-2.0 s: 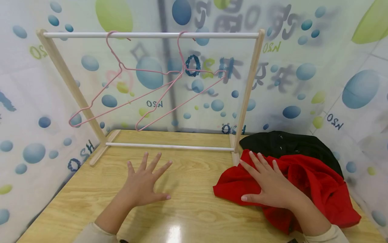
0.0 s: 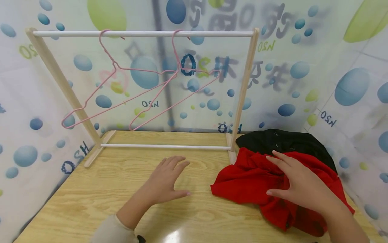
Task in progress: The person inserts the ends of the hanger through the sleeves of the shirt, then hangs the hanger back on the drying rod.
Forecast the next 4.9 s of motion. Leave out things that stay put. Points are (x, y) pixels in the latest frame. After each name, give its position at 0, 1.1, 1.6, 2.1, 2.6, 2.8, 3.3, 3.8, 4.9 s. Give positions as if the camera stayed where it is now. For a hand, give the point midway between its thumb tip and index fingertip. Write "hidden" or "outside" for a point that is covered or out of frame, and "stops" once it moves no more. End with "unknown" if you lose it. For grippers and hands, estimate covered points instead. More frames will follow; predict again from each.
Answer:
red shirt: (278, 185) (278, 185) (278, 185) (286, 189) (286, 189) (285, 189) (281, 189) (277, 188) (256, 178)
left hand: (187, 177) (215, 176) (229, 178) (238, 177) (247, 174) (250, 174) (247, 177) (244, 175) (225, 162)
right hand: (263, 175) (298, 184) (313, 181) (327, 182) (320, 186) (315, 188) (301, 185) (301, 182) (281, 173)

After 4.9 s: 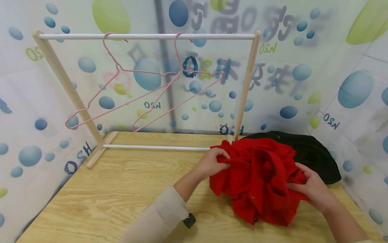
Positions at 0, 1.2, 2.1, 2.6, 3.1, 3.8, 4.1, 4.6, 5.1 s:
red shirt: (258, 180) (221, 171) (206, 168) stops
left hand: (226, 164) (192, 159) (176, 155) (174, 158) (173, 158) (185, 161) (197, 168) (194, 167) (185, 159)
right hand: (283, 175) (242, 164) (226, 159) (226, 161) (229, 157) (221, 151) (209, 156) (219, 162) (236, 159)

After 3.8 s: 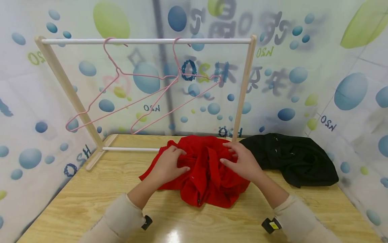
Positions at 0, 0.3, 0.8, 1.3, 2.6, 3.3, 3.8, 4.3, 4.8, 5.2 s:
red shirt: (202, 170) (202, 170) (202, 170) (203, 171) (201, 170) (200, 169) (200, 159) (200, 166) stops
left hand: (184, 162) (196, 170) (193, 168) (183, 161) (162, 140) (152, 140) (155, 139) (155, 150) stops
right hand: (219, 153) (207, 157) (217, 163) (235, 161) (238, 165) (242, 160) (251, 129) (240, 137) (237, 139) (237, 139)

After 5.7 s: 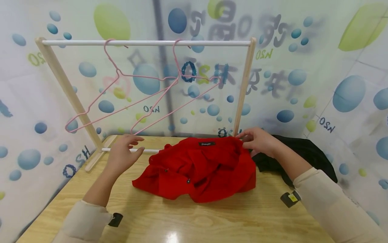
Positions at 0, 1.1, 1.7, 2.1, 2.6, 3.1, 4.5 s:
pink wire hanger: (120, 76) (120, 76) (120, 76) (120, 76) (119, 75) (116, 71) (110, 96)
left hand: (140, 144) (101, 103) (95, 93) (95, 93) (95, 95) (91, 93) (83, 116)

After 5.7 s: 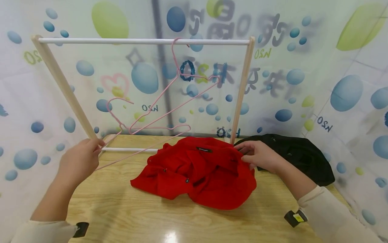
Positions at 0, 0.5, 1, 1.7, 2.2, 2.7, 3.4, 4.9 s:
pink wire hanger: (124, 130) (125, 139) (133, 143) (159, 152) (173, 151) (182, 147) (193, 143) (204, 140)
left hand: (97, 148) (101, 159) (109, 161) (132, 166) (146, 171) (157, 170) (168, 165) (175, 156)
right hand: (235, 154) (235, 155) (235, 155) (236, 154) (235, 155) (231, 152) (217, 150) (211, 143)

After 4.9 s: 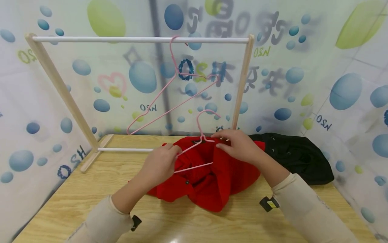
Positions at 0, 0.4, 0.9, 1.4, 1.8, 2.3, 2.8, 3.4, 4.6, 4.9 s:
pink wire hanger: (203, 140) (205, 139) (206, 138) (210, 141) (218, 140) (225, 140) (222, 140) (215, 149) (217, 133) (216, 131)
left hand: (174, 157) (175, 154) (177, 154) (167, 155) (157, 152) (157, 155) (148, 150) (148, 147) (193, 175) (205, 178)
right hand: (211, 143) (216, 143) (216, 142) (219, 144) (225, 144) (230, 143) (229, 145) (225, 152) (225, 141) (224, 140)

